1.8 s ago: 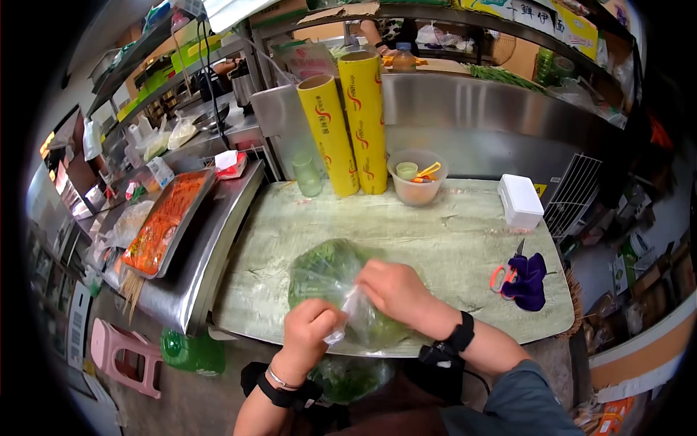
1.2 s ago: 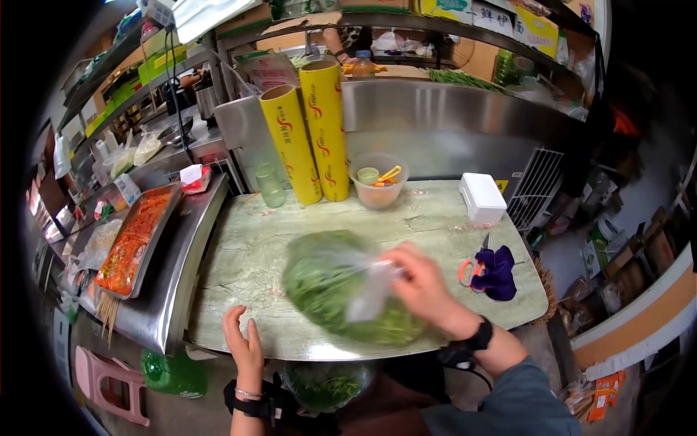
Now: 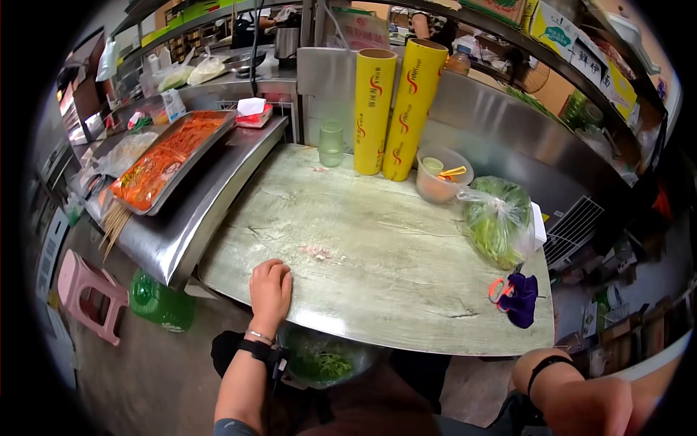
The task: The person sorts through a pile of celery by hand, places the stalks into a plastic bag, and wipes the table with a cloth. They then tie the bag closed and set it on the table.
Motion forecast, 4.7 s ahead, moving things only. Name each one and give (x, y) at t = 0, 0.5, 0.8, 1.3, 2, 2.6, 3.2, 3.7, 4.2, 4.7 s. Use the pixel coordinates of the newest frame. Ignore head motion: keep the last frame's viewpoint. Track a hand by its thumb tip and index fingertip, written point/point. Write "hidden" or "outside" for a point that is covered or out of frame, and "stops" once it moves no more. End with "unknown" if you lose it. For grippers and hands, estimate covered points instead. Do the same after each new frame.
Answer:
green waste bin with plastic liner: (327, 360) (327, 360) (327, 360) (327, 360) (317, 344) (315, 347) (294, 352) stops
empty crumpled clear plastic bag: hidden hidden hidden hidden (318, 334) (318, 334) (317, 344) (300, 340) (292, 370) (302, 370)
left hand: (287, 277)/(285, 272) (287, 275)/(285, 270) (285, 275)/(283, 270) (274, 351)/(260, 344) (310, 370)/(309, 362) (301, 376)/(291, 365) (302, 354)/(300, 348) (283, 353)/(281, 353) (278, 363)/(271, 366) (251, 364)/(255, 355)

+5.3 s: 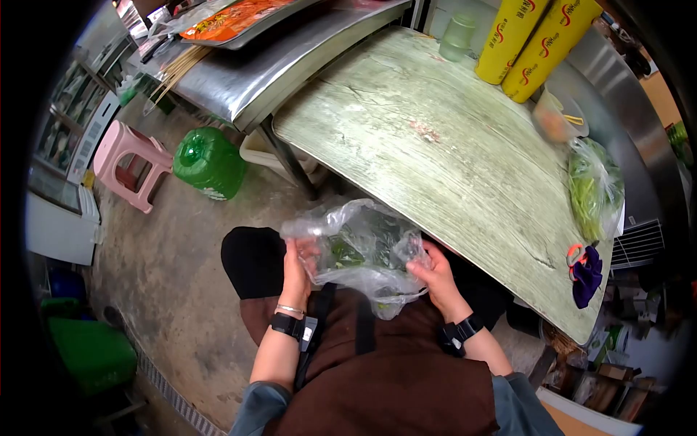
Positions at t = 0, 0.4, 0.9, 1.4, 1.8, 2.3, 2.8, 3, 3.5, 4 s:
green waste bin with plastic liner: (363, 242) (363, 242) (363, 242) (363, 242) (363, 242) (423, 262) hidden hidden hidden hidden
empty crumpled clear plastic bag: (359, 254) (346, 254) (382, 273) (357, 231) (351, 256) (373, 267) hidden hidden hidden hidden
left hand: (289, 236)/(313, 238) (293, 243)/(296, 229) (370, 292)/(371, 261) (352, 234)/(358, 220) (359, 286)/(357, 278) (336, 239)/(319, 225) (384, 239)/(384, 237) (409, 235)/(410, 231) (286, 204)/(286, 193) (298, 198)/(288, 195)
right hand: (408, 266)/(412, 241) (396, 282)/(408, 233) (395, 291)/(388, 279) (421, 269)/(421, 253) (411, 280)/(408, 273) (414, 286)/(412, 281) (487, 292)/(491, 282) (486, 292)/(490, 286) (467, 275)/(467, 277) (476, 299)/(472, 301)

